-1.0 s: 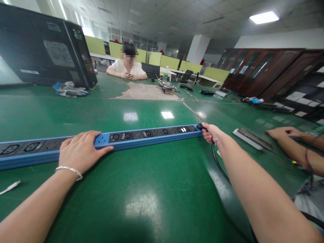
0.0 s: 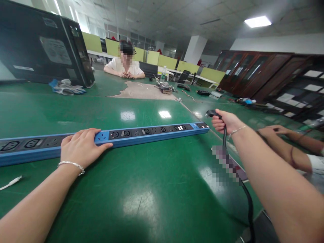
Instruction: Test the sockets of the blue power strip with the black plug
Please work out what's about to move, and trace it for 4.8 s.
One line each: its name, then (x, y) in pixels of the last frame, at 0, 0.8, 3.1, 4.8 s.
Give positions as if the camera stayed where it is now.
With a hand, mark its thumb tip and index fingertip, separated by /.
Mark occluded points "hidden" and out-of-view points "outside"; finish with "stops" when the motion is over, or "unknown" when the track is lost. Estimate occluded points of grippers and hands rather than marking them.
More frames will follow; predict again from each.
black plug with power cord: (211, 113) (192, 123) (191, 125) hidden
left hand: (112, 141)/(100, 131) (111, 141)/(101, 131) (112, 142)/(102, 131) (114, 141)/(108, 130)
right hand: (215, 111)/(219, 117) (195, 122)/(196, 126) (193, 123)/(194, 130) unknown

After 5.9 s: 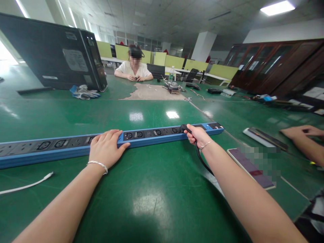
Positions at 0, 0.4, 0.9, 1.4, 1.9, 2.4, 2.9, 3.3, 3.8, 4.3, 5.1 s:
black plug with power cord: (184, 128) (182, 128) (182, 127) (184, 127) (197, 116) (157, 130) (152, 131) (149, 130) (148, 133) (148, 131) (149, 133)
right hand: (188, 126)/(186, 131) (183, 126)/(184, 130) (183, 127)/(185, 127) (183, 127)/(187, 127) (198, 114)/(199, 118) (157, 127)/(157, 129) (152, 125)/(153, 127) (148, 128)/(149, 126) (148, 130)/(148, 129) (149, 130)/(148, 129) (162, 131)/(159, 128)

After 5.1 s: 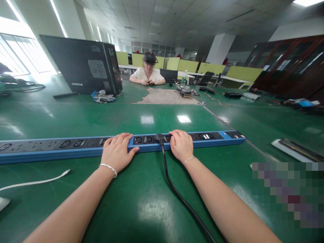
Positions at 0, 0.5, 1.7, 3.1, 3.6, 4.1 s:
black plug with power cord: (159, 138) (161, 139) (162, 137) (123, 138) (125, 140) (125, 139)
left hand: (137, 147)/(132, 136) (162, 143)/(162, 133) (167, 138)/(166, 129) (129, 141)/(129, 132) (127, 144)/(130, 133) (130, 137)/(127, 136)

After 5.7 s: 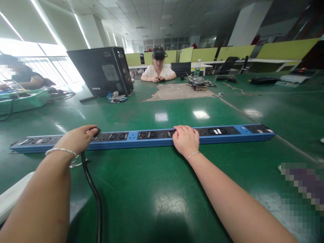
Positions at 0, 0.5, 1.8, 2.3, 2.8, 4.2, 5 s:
black plug with power cord: hidden (99, 134) (102, 136) (101, 136) (106, 127) (131, 133) (131, 133)

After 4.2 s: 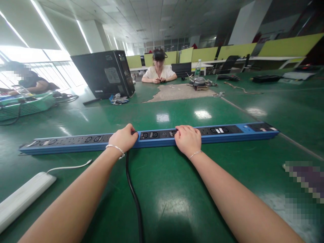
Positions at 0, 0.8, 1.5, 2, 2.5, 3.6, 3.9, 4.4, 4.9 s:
black plug with power cord: (134, 134) (133, 134) (146, 130) (158, 132) (173, 133) (164, 132) stops
left hand: (137, 133)/(133, 134) (136, 133)/(133, 135) (149, 128)/(146, 130) (153, 139)/(159, 135) (129, 152)/(130, 140) (129, 153)/(133, 140) (129, 153)/(133, 140) (150, 155)/(149, 139) (149, 154)/(149, 138)
right hand: (179, 132)/(175, 129) (176, 133)/(175, 128) (170, 137)/(164, 131) (152, 137)/(159, 128) (175, 132)/(174, 130) (163, 133)/(166, 130) (162, 133)/(166, 130) stops

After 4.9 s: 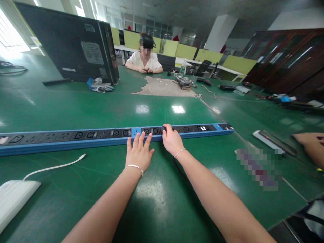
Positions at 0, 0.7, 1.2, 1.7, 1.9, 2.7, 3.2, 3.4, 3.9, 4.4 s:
black plug with power cord: (165, 129) (174, 116) (197, 125) (196, 128) (196, 127) (204, 121) (219, 123) (218, 125) (216, 126) (215, 125)
right hand: (165, 131)/(164, 126) (174, 119)/(173, 112) (199, 122)/(198, 124) (195, 127)/(197, 127) (195, 127)/(197, 127) (206, 119)/(206, 125) (221, 121)/(222, 123) (220, 123)/(221, 125) (216, 124)/(218, 124) (214, 125)/(216, 125)

